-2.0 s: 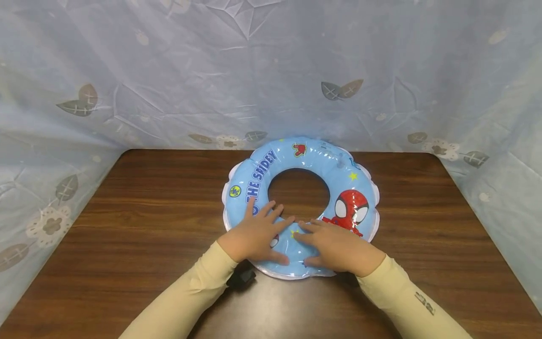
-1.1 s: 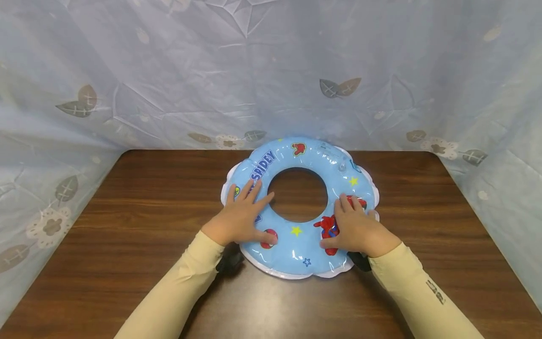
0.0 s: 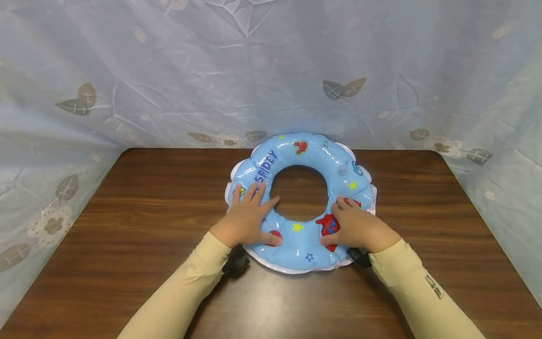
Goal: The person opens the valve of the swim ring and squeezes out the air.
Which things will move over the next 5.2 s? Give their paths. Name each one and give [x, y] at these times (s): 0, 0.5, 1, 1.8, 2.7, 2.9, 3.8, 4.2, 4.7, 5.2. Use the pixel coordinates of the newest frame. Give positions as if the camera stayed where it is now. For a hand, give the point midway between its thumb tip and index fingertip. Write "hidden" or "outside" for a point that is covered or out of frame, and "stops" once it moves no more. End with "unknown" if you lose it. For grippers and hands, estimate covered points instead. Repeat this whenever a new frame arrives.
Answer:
left hand: [279, 218] [279, 217] [279, 215] [282, 219] [283, 216] [282, 218] [284, 227] [284, 228] [288, 235] [286, 246]
right hand: [325, 224] [324, 224] [324, 224] [331, 231] [329, 226] [333, 220] [313, 233] [312, 233] [304, 245] [302, 254]

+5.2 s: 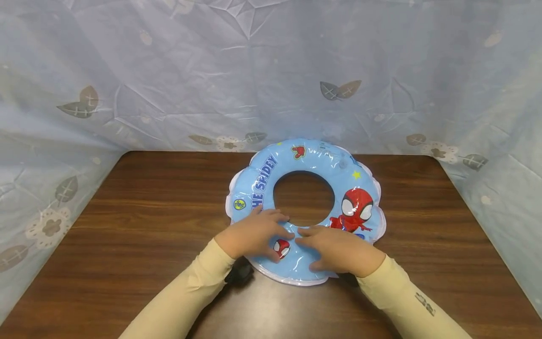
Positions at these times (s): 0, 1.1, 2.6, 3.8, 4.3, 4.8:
left hand: [286, 248] [279, 219] unknown
right hand: [302, 255] [327, 229] [326, 242] [313, 248] [324, 222] [330, 224]

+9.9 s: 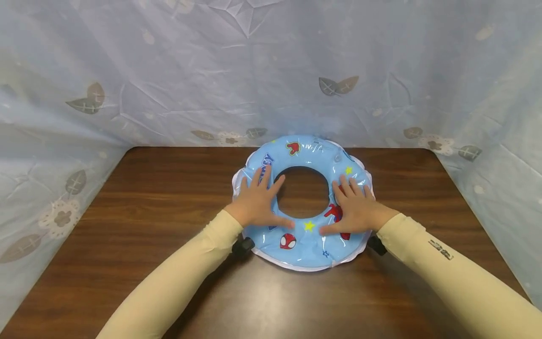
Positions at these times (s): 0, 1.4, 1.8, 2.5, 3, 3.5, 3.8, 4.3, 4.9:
left hand: [287, 200] [288, 206] [284, 217] [285, 221] [283, 222] [280, 229] [280, 229] [273, 219] unknown
right hand: [325, 206] [323, 209] [319, 216] [315, 224] [314, 224] [315, 224] [316, 224] [325, 230] [324, 229]

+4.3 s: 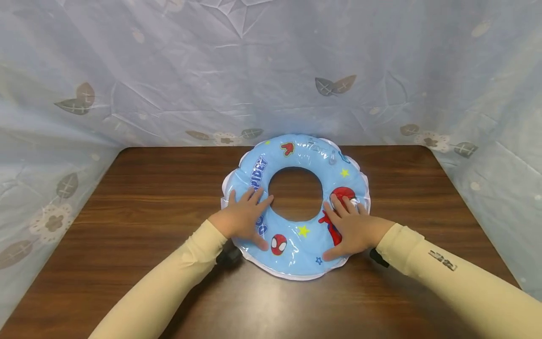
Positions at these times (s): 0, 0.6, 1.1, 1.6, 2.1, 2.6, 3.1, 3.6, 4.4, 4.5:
right hand: [323, 229] [321, 228] [327, 222] [324, 210] [314, 219] [313, 221] unknown

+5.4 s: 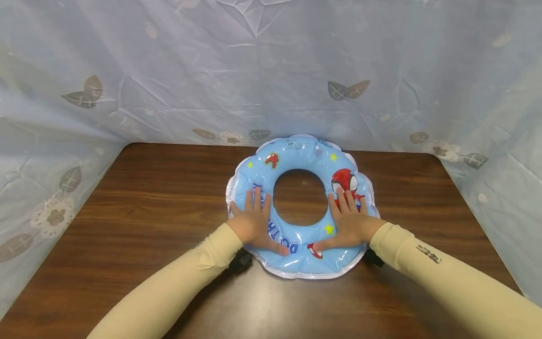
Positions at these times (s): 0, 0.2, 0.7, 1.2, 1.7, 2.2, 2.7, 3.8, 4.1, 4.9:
blue Spidey swim ring: [302, 206] [301, 206] [301, 206] [302, 210] [302, 208] [302, 209] [302, 210] [300, 207] [300, 219] [302, 230]
right hand: [321, 219] [321, 219] [322, 218] [322, 229] [322, 231] unknown

